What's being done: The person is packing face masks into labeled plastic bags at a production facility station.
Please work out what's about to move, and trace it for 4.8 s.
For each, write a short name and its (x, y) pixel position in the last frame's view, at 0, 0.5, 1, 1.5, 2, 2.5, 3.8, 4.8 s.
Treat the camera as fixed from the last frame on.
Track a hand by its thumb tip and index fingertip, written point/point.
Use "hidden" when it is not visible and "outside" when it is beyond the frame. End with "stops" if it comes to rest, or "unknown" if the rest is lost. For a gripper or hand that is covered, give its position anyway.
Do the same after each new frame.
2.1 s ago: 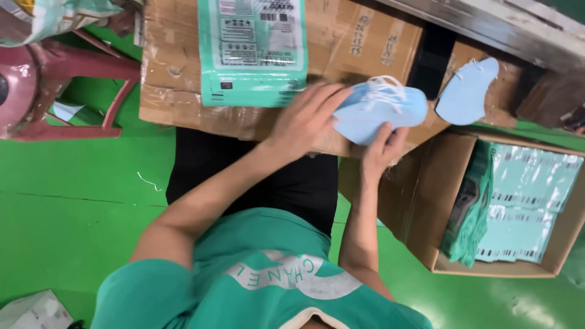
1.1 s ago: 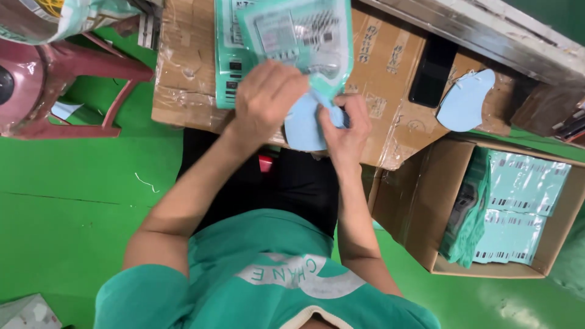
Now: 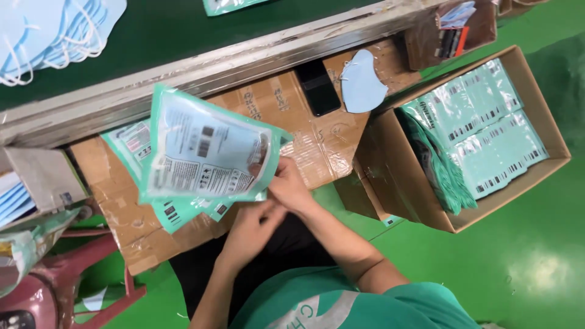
stack of blue face masks: (215, 144) (242, 193) (249, 207) (237, 186) (228, 173) outside hidden hidden
teal labeled plastic bag: (210, 146) (231, 196) (238, 203) (231, 220) (231, 170) outside hidden hidden
stack of blue face masks: (55, 32) (55, 32) (55, 32) (55, 32) hidden hidden (302, 142) (268, 188)
teal labeled plastic bag: (183, 207) (183, 207) (183, 207) (183, 207) (183, 207) (183, 207) (183, 207) (196, 175)
left hand: (283, 211)/(280, 207) (185, 213)/(184, 203) (192, 208)/(190, 208) (235, 217)/(234, 207) (167, 154)/(144, 135) (93, 15)/(80, 6) (260, 169)/(248, 142) (230, 209)/(230, 194)
right hand: (255, 169)/(253, 165) (261, 166)/(267, 139) (253, 184)/(258, 178) (255, 209)/(251, 201) (284, 143)/(279, 140) (274, 120)/(270, 95) (319, 146)/(319, 133) (282, 171)/(277, 155)

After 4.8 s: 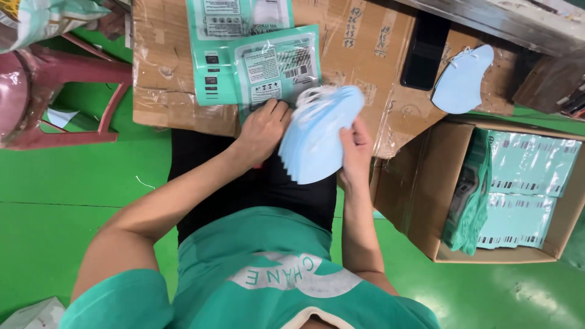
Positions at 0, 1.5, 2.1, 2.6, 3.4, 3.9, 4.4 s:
stack of blue face masks: (320, 133) (339, 78) (328, 116) (339, 142) (320, 138) (315, 115) outside
teal labeled plastic bag: (277, 73) (323, 39) (321, 109) (344, 136) (322, 132) (317, 111) outside
left hand: (277, 128)/(286, 114) (311, 98)/(311, 85) (338, 124)/(341, 89) (317, 112)/(316, 107) (325, 126)/(324, 113) (300, 81)/(299, 60) unknown
right hand: (348, 127)/(351, 108) (330, 113)/(322, 109) (342, 129)/(360, 110) (396, 114)/(395, 111) (347, 122)/(349, 107) (333, 119)/(339, 99) (347, 73)/(349, 51)

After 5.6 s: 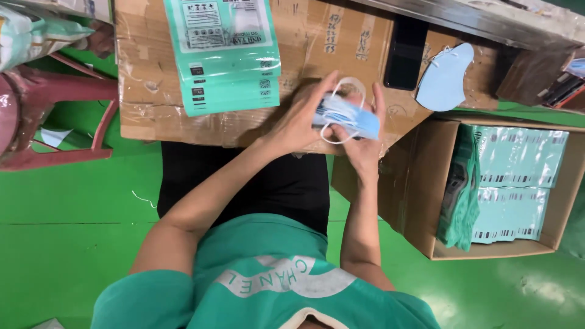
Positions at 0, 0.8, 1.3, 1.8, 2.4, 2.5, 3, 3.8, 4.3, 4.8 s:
stack of blue face masks: (347, 116) (348, 84) (278, 100) (316, 100) (313, 72) (308, 63) (311, 117) (308, 148) (305, 143) outside
teal labeled plastic bag: (224, 38) (223, 32) (222, 36) (304, 48) (291, 67) (292, 70) (297, 120) (312, 142) (307, 137) outside
left hand: (337, 137)/(335, 72) (238, 65)/(239, 52) (254, 78)/(252, 70) (268, 100)/(252, 81) (297, 116)/(294, 100) (312, 139)/(312, 124) (300, 120)/(295, 111) (303, 123)/(301, 118) (305, 127)/(301, 120) (222, 74)/(206, 46)
right hand: (330, 130)/(380, 87) (365, 89)/(368, 71) (294, 89)/(297, 77) (326, 95)/(334, 86) (314, 118)/(309, 114) (317, 116)/(313, 113) (341, 118)/(355, 104) (345, 119)/(344, 117) (322, 123)/(333, 97) (410, 46)/(411, 30)

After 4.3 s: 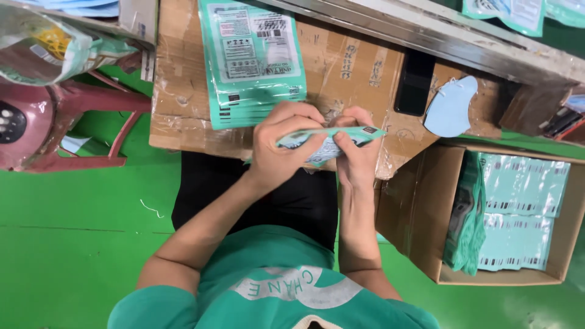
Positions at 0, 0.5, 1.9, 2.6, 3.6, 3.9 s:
stack of blue face masks: (322, 149) (439, 15) outside stops
teal labeled plastic bag: (324, 143) (450, 16) outside stops
stack of teal plastic bags: (253, 62) (253, 62) (251, 76) (260, 144) (261, 180) (243, 202)
yellow rubber band: hidden hidden hidden hidden outside (20, 45)
left hand: (321, 136)/(318, 128) (245, 84)/(233, 58) (224, 90)/(233, 79) (235, 152)/(253, 136) (219, 196)/(235, 167) (209, 212)/(221, 188)
right hand: (334, 135)/(344, 111) (416, 71)/(417, 57) (321, 88)/(316, 80) (291, 100)/(250, 96) (210, 3)/(212, 6) (3, 7)/outside

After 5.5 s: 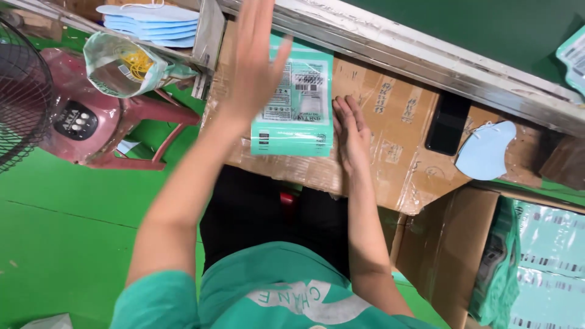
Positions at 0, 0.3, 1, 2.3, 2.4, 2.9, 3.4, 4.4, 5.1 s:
stack of blue face masks: hidden outside hidden (395, 156) (393, 160) (395, 157) (407, 142) (356, 144) (372, 113)
teal labeled plastic bag: (294, 93) (294, 93) (294, 93) (294, 93) (294, 93) (294, 93) (297, 91) (360, 91) (353, 108)
right hand: (346, 110)/(347, 96) (345, 117)/(345, 100) (406, 130)/(446, 108) (382, 166)/(439, 143) (379, 166)/(428, 144) (386, 166)/(417, 144) (417, 156)/(424, 147) (362, 141)/(369, 134) (359, 151)/(354, 146)

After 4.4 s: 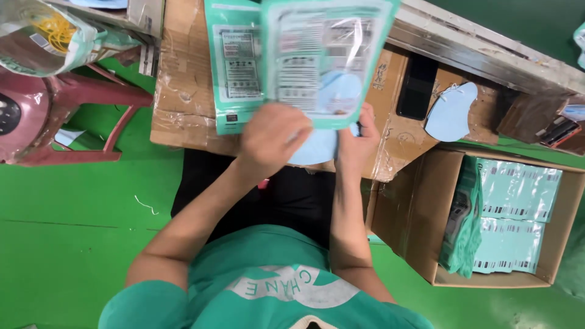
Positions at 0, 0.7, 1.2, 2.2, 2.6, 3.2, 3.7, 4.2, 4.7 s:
stack of teal plastic bags: (239, 66) (239, 66) (239, 66) (239, 66) (239, 66) (260, 61) (255, 57) (254, 51) (265, 66)
stack of blue face masks: (327, 119) (341, 83) (337, 142) (328, 164) (458, 41) hidden hidden hidden hidden
teal labeled plastic bag: (324, 59) (321, 80) (338, 145) (333, 160) (459, 42) outside stops
left hand: (307, 129)/(298, 117) (320, 131)/(321, 120) (332, 152)/(338, 127) (318, 151)/(317, 146) (268, 100)/(247, 55) (225, 49)/(208, 22) (219, 59)/(201, 37) (217, 65)/(203, 43) (236, 68)/(238, 48)
right hand: (333, 115)/(340, 106) (332, 126)/(326, 121) (331, 152)/(346, 140) (355, 137)/(355, 134) (453, 65)/(467, 64) (290, 94)/(306, 65) (287, 74)/(303, 47) (296, 61)/(302, 38) (337, 80)/(328, 61)

